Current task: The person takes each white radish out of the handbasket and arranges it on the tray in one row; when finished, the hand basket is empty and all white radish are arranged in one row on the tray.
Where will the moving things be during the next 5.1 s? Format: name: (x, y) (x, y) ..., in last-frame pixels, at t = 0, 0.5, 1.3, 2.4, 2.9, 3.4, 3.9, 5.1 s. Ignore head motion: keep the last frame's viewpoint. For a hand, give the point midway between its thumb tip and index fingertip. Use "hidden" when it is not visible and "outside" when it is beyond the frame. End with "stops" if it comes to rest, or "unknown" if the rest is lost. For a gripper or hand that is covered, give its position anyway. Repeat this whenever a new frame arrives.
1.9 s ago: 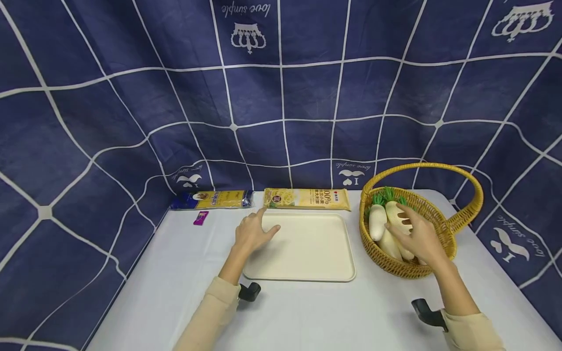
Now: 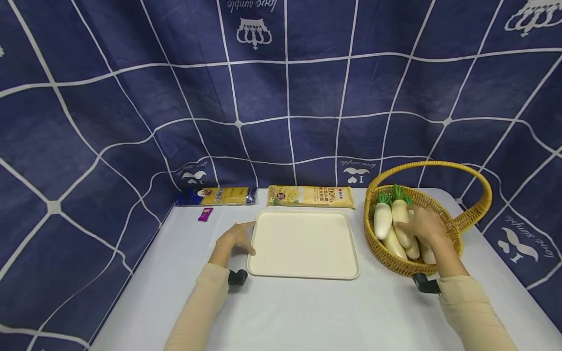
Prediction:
cream-white radish with green top: (402, 223) (400, 223) (399, 223) (404, 244) (393, 269) (363, 264) (328, 247) (277, 239)
right hand: (403, 217) (399, 222) (402, 211) (409, 233) (396, 254) (363, 250) (327, 236) (275, 228)

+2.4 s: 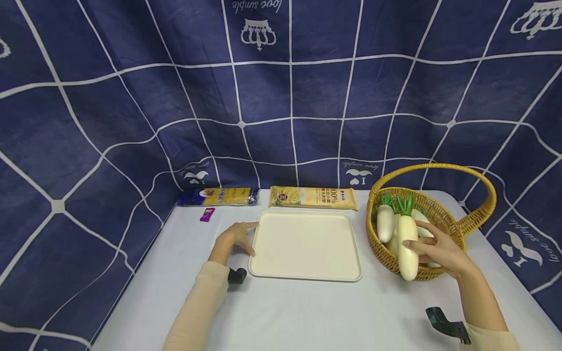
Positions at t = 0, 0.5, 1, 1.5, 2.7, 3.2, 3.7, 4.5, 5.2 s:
cream-white radish with green top: (407, 247) (396, 271) (366, 266) (331, 249) (279, 240) (274, 241) (272, 243) (268, 245) (265, 246)
right hand: (412, 235) (399, 256) (366, 252) (330, 238) (277, 229) (271, 231) (269, 233) stops

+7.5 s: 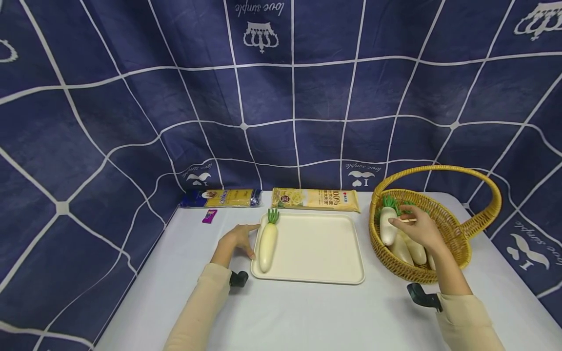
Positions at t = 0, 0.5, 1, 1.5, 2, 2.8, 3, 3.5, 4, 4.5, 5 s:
white radish with green top: (388, 225) (388, 225) (388, 226) (389, 226) (393, 226) (402, 239) (403, 245) (400, 256) (386, 267) (358, 266) (335, 255)
right hand: (396, 214) (395, 213) (389, 214) (390, 214) (396, 212) (405, 221) (406, 226) (401, 237) (386, 246) (359, 246) (335, 238)

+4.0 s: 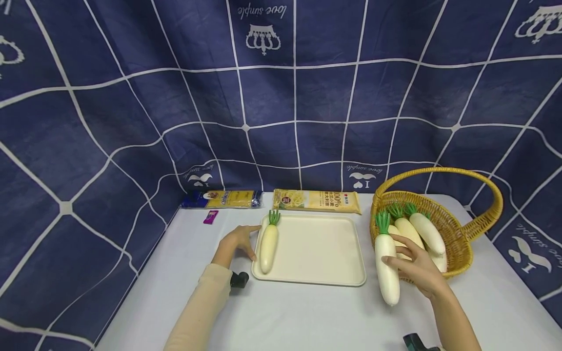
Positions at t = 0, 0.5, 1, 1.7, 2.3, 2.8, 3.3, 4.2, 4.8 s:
white radish with green top: (387, 268) (360, 267) (337, 256) (315, 243) (300, 245) (291, 246) (288, 247) (286, 247) (282, 248)
right hand: (387, 248) (360, 247) (336, 239) (313, 229) (298, 231) (289, 233) stops

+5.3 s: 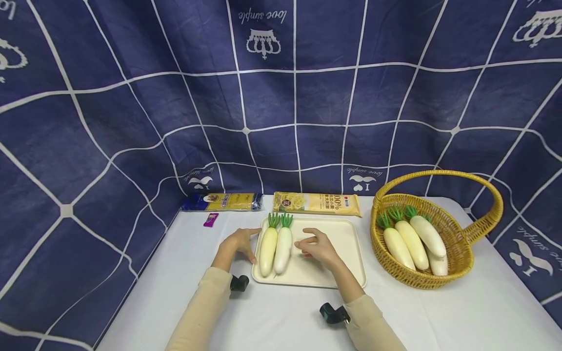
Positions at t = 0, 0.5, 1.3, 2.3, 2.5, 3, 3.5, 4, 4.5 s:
right hand: (297, 239) (317, 243) (360, 242) (426, 223) (432, 222) (431, 214) (428, 215) (427, 223) (428, 225)

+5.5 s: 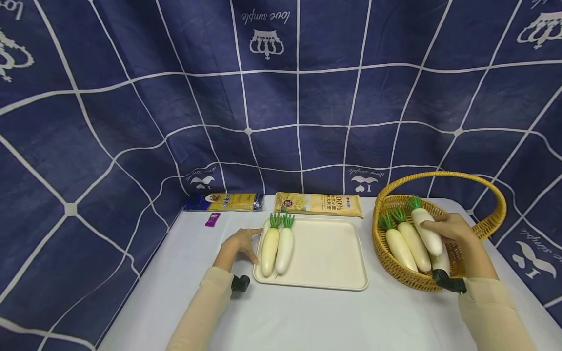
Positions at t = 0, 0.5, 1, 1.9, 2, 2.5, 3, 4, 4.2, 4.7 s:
white radish with green top: (428, 232) (429, 231) (428, 239) (422, 255) (421, 257) (403, 262) (380, 267) (342, 253) (338, 250) (328, 243)
right hand: (431, 224) (434, 222) (434, 230) (430, 248) (428, 249) (411, 253) (384, 257) (343, 244) (339, 241) (329, 235)

